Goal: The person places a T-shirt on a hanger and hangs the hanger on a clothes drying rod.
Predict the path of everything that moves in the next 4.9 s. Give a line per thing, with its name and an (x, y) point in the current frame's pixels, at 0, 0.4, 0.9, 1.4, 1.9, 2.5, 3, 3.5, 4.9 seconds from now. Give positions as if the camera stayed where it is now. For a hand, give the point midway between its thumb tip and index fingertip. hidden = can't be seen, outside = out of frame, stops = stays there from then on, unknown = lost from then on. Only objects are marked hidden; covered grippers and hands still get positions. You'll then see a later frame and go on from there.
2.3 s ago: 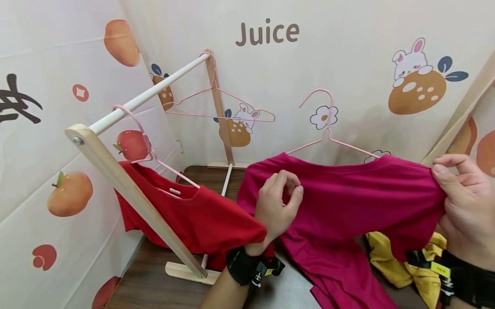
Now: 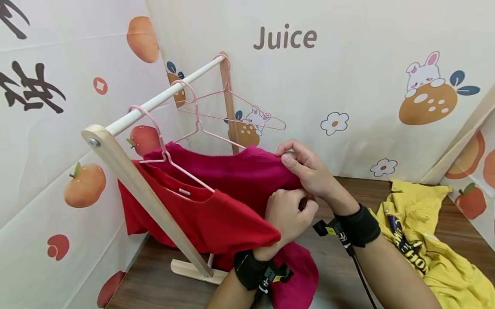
pink wire hanger: (229, 99) (229, 99) (229, 99) (229, 99) (229, 98) (228, 101) (228, 99) (289, 87) (354, 106)
left hand: (308, 208) (308, 198) (302, 175) (305, 182) (307, 190) (307, 191) (310, 193) (327, 205) (451, 258)
right hand: (281, 156) (282, 165) (288, 155) (281, 130) (279, 121) (271, 132) (284, 122) (368, 129) (471, 184)

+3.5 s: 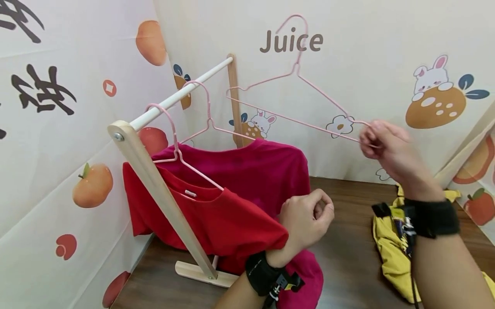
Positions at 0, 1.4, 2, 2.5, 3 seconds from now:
pink wire hanger: (296, 90) (363, 111) (369, 117) (387, 116) (402, 108)
yellow printed T-shirt: (394, 249) (394, 249) (421, 265) (451, 284) (370, 257)
left hand: (332, 209) (459, 264) unknown
right hand: (375, 132) (481, 190) (488, 196) outside outside

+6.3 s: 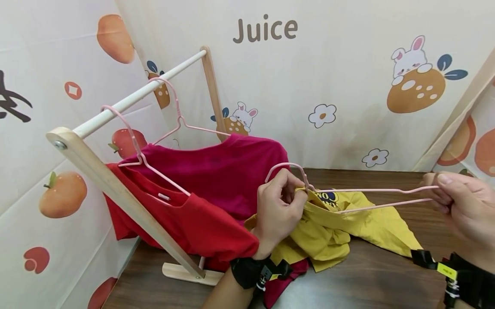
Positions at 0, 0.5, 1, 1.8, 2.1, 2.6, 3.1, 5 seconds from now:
pink wire hanger: (317, 192) (320, 186) (312, 184) (314, 190) (312, 186) (311, 184) (307, 181) (307, 191)
yellow printed T-shirt: (329, 226) (332, 227) (331, 227) (325, 229) (325, 229) (320, 231) (326, 232) (341, 222)
left hand: (302, 190) (318, 189) (312, 189) (309, 193) (307, 189) (307, 187) (305, 185) (311, 202)
right hand: (448, 190) (466, 187) (438, 174) (351, 229) (352, 238) (330, 240) (343, 229) unknown

